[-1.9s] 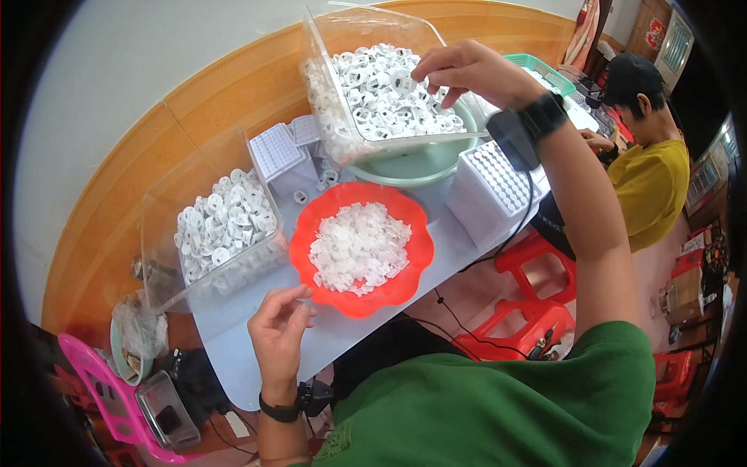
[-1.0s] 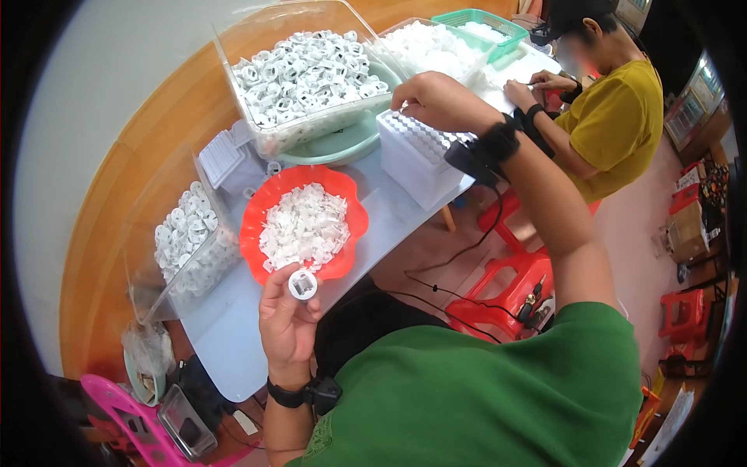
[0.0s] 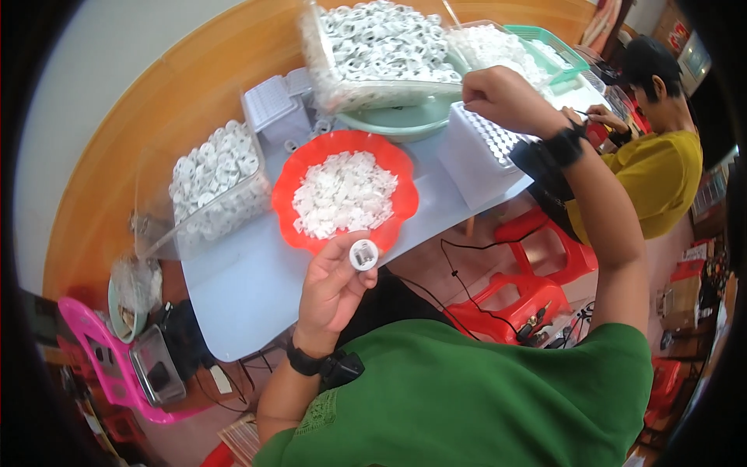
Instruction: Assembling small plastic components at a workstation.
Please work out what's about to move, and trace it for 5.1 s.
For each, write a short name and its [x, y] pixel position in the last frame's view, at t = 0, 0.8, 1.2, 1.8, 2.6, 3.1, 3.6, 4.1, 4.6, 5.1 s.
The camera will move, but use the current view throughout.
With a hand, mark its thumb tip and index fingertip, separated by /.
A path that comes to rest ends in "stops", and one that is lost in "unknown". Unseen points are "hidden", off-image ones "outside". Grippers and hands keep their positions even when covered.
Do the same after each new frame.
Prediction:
round white plastic housing: [364, 255] [367, 265] [371, 269] [374, 267] [365, 265] stops
left hand: [350, 257]/[362, 235] [355, 269]/[367, 250] [362, 269]/[372, 255] [365, 266]/[376, 252] [347, 264]/[362, 247] [355, 274]/[364, 249] [356, 272]/[365, 246] [348, 271]/[360, 248] [343, 276]/[362, 250] [351, 276]/[365, 251]
right hand: [474, 103]/[475, 101] [381, 268]/[388, 264] [386, 267]/[392, 263] [391, 261]/[401, 259] [480, 102]/[480, 101] [477, 105]/[480, 105] [496, 134]/[490, 131] [493, 134]/[490, 129] [499, 140]/[503, 136] [492, 153]/[496, 148]

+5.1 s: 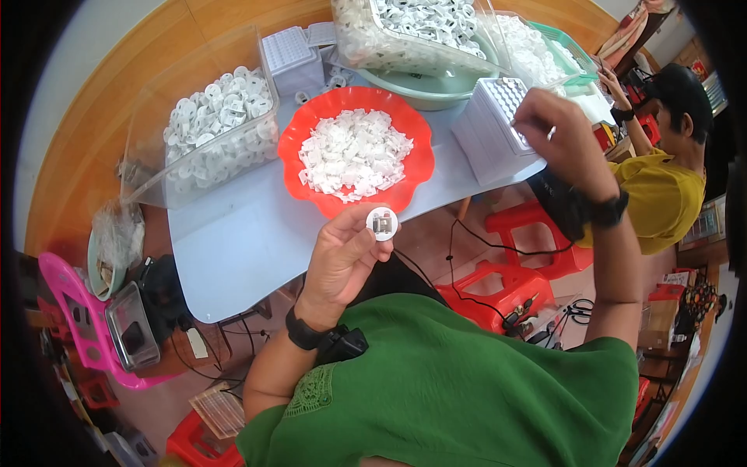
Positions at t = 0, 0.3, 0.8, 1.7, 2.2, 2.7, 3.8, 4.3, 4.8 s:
round white plastic housing: [382, 224] [393, 228] [394, 237] [401, 238] [401, 241] [405, 244] [308, 228] [336, 222] [354, 210]
silver button battery: [512, 124] [407, 220] [406, 227] [403, 239] hidden hidden [310, 226] [337, 218] [355, 206]
small white plastic cover: hidden hidden hidden hidden hidden hidden hidden [374, 169] [387, 156]
left hand: [365, 232]/[381, 207] [385, 241]/[391, 212] [399, 252]/[399, 225] [400, 251]/[404, 226] [404, 257]/[405, 230] [416, 258]/[412, 232] [290, 228]/[309, 212] [319, 221]/[337, 205] [339, 210]/[354, 194]
right hand: [522, 130]/[526, 125] [422, 225]/[431, 222] [413, 246]/[419, 237] [410, 245]/[414, 229] [418, 238]/[424, 229] [416, 255]/[423, 247] [374, 187]/[369, 183] [374, 165]/[378, 165] [388, 155]/[390, 153]

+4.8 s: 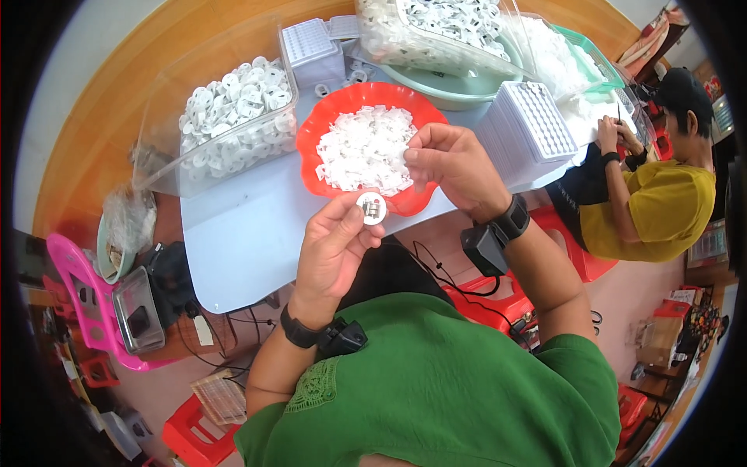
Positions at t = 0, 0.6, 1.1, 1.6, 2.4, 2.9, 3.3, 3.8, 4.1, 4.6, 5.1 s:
round white plastic housing: [371, 209] [381, 211] [376, 221] [379, 223] [373, 226] [377, 214] [299, 179] hidden hidden hidden hidden
round white plastic housing: hidden hidden hidden hidden hidden hidden hidden hidden hidden outside [407, 204]
small white plastic cover: [407, 155] [399, 199] [383, 223] [384, 225] [377, 225] [380, 214] hidden hidden hidden hidden hidden
left hand: [355, 209]/[372, 193] [363, 216]/[379, 194] [361, 231]/[375, 198] [369, 235]/[376, 199] [369, 229]/[374, 209] [367, 215]/[377, 193] [298, 182]/[305, 159] [272, 175]/[295, 154] [288, 202]/[311, 189] [312, 202]/[332, 190] [381, 206]/[401, 174]
right hand: [409, 155]/[410, 153] [415, 199]/[408, 193] [400, 218]/[395, 212] [398, 222]/[396, 220] [382, 230]/[399, 227] [387, 212]/[392, 210] [425, 208]/[426, 203] [479, 19]/[479, 24] [474, 35]/[476, 39] outside [438, 206]/[430, 196]

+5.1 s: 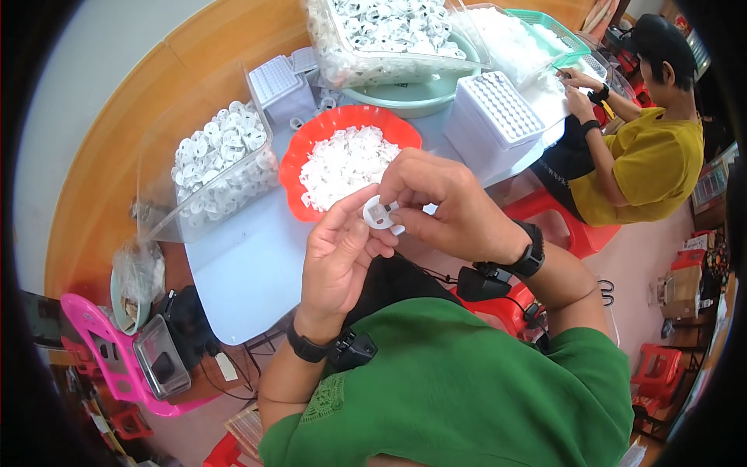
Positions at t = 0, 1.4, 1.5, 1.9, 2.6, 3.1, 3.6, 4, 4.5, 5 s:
round white plastic housing: [381, 214] [390, 228] [390, 228] [394, 219] [391, 241] [392, 241] [405, 231] [404, 232] stops
silver button battery: hidden [479, 77] [478, 77] [458, 117] [393, 240] [401, 233] [409, 227] [408, 231] [406, 236] [402, 236]
left hand: [357, 220]/[373, 188] [374, 231]/[387, 216] [374, 231]/[387, 216] [379, 229]/[390, 207] [385, 250]/[392, 225] [388, 250]/[396, 231] [394, 238]/[405, 219] [396, 239]/[404, 219] [397, 243]/[405, 225] [396, 245]/[404, 227]
right hand: [409, 210]/[398, 203] [488, 76]/[484, 72] [487, 76]/[485, 73] [502, 106]/[501, 100] [412, 248]/[414, 240] [408, 248]/[414, 242] [424, 229]/[431, 224] [423, 234]/[433, 230] [419, 237]/[423, 233] [419, 249]/[427, 239]

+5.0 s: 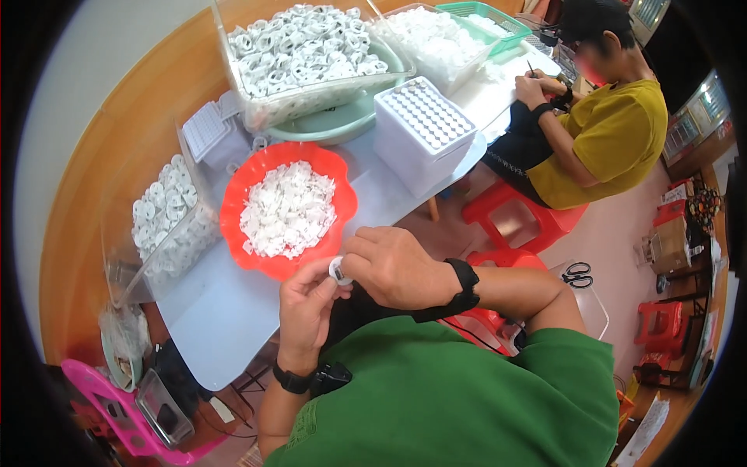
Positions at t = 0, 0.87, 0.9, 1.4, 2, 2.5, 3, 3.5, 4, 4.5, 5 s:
round white plastic housing: [340, 271] [331, 268] [330, 267] [330, 266] [332, 278] [338, 283] [338, 276] [343, 277] [338, 273] [336, 273] [325, 278]
silver button battery: hidden [400, 87] [398, 88] [374, 154] [333, 275] [337, 275] [341, 276] [344, 276] [340, 272] [315, 276] [292, 280]
left hand: [335, 280]/[341, 260] [318, 275]/[327, 257] [317, 276]/[326, 257] [318, 274]/[325, 254] [326, 287]/[331, 264] [337, 292]/[341, 268] [335, 285]/[340, 266] [339, 286]/[343, 266] [332, 283]/[337, 262] [342, 285]/[338, 264] [330, 287]/[329, 269]
right hand: [357, 281]/[362, 271] [410, 89]/[403, 85] [409, 90]/[402, 85] [401, 92]/[403, 88] [350, 278]/[349, 275] [357, 283]/[358, 277] [352, 273]/[356, 269] [348, 273]/[356, 267] [343, 274]/[346, 264] [354, 279]/[350, 275] [348, 284]/[341, 281]

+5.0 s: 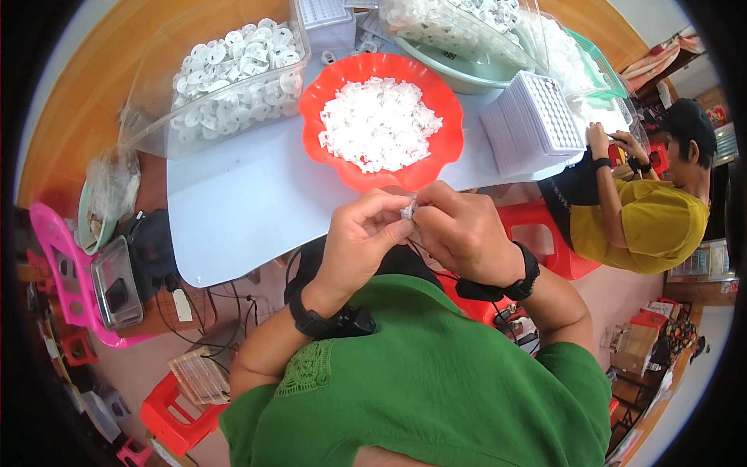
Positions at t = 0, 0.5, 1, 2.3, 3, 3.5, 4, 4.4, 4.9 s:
round white plastic housing: [409, 210] [338, 191] [345, 188] [385, 190] [393, 193] [390, 194] [384, 194] [389, 204] [383, 199]
silver button battery: [369, 196] [340, 189] [348, 186] [386, 187] hidden hidden hidden hidden hidden
small white plastic cover: hidden hidden hidden [399, 177] [400, 195] [396, 198] [387, 193] [392, 203] [386, 197]
left hand: [411, 222]/[416, 203] [319, 192]/[335, 171] [327, 193]/[343, 171] [368, 193]/[383, 173] [383, 202]/[393, 174] [381, 201]/[392, 176] [381, 201]/[390, 176] [383, 206]/[395, 186] [379, 204]/[387, 179]
right hand: [428, 226]/[428, 220] [403, 156]/[404, 154] [407, 154]/[403, 147] [415, 177]/[410, 166] [415, 192]/[413, 188] [409, 196]/[408, 191] [398, 199]/[410, 197] [400, 207]/[408, 206] [397, 206]/[399, 197]

